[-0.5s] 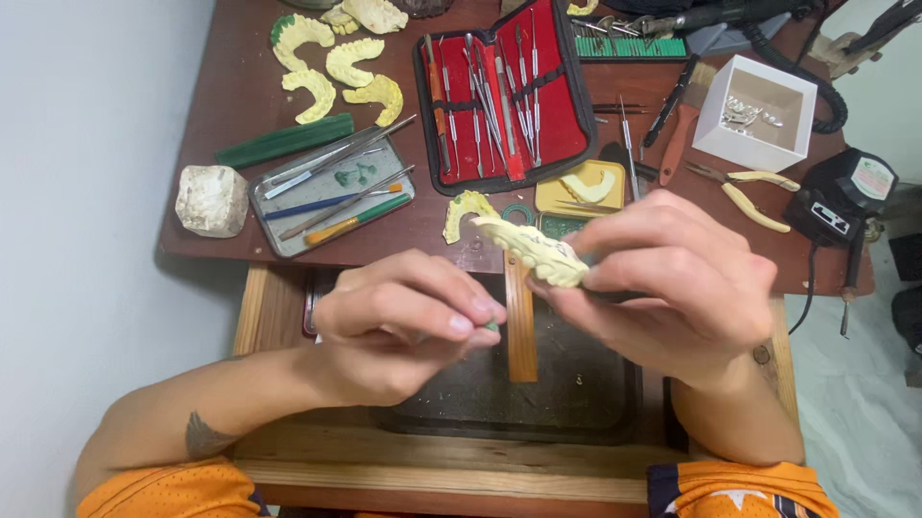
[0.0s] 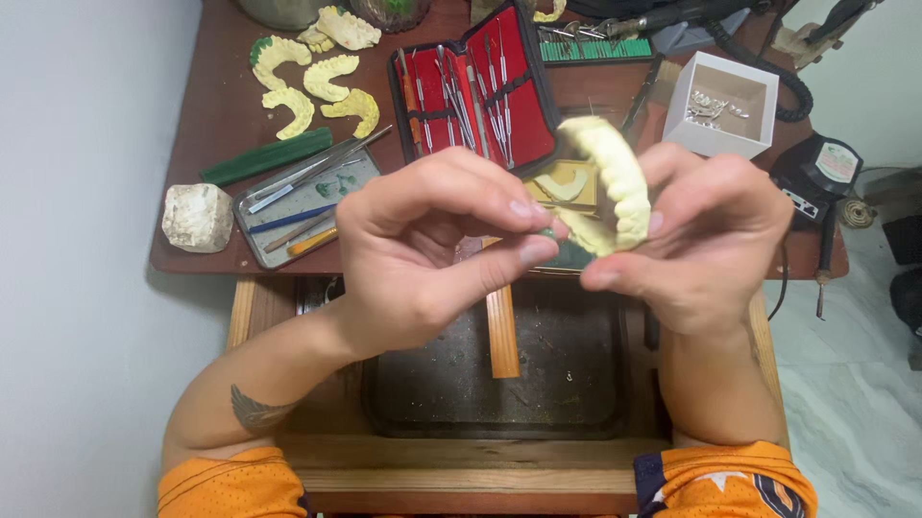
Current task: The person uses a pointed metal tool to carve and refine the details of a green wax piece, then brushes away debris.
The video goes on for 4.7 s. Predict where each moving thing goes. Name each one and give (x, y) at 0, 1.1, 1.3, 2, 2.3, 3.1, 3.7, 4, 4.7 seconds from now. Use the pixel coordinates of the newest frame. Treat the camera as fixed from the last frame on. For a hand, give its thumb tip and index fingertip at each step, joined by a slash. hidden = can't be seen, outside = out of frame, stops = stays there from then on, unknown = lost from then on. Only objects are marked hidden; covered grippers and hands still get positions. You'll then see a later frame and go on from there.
pale yellow dental arch cast: (619, 180) (596, 227) (603, 230) (619, 233) (609, 237) (621, 268) (621, 270) (621, 271) (601, 268)
small green wax piece: (547, 233) (569, 285) (571, 292) (579, 287) (568, 290) (583, 298) hidden hidden hidden
left hand: (550, 254)/(526, 224) (564, 297)/(541, 268) (559, 300)/(543, 279) (574, 324)/(552, 287) (559, 307)/(554, 289) (565, 303)/(583, 281) (543, 299)/(585, 290) (563, 314)/(582, 289) (558, 326)/(554, 306)
right hand: (594, 283)/(656, 228) (602, 284)/(600, 199) (612, 287)/(610, 205) (628, 288)/(629, 205) (627, 297)/(617, 211) (597, 293)/(622, 245) (608, 299)/(620, 253) (611, 295)/(618, 254) (593, 301)/(595, 273)

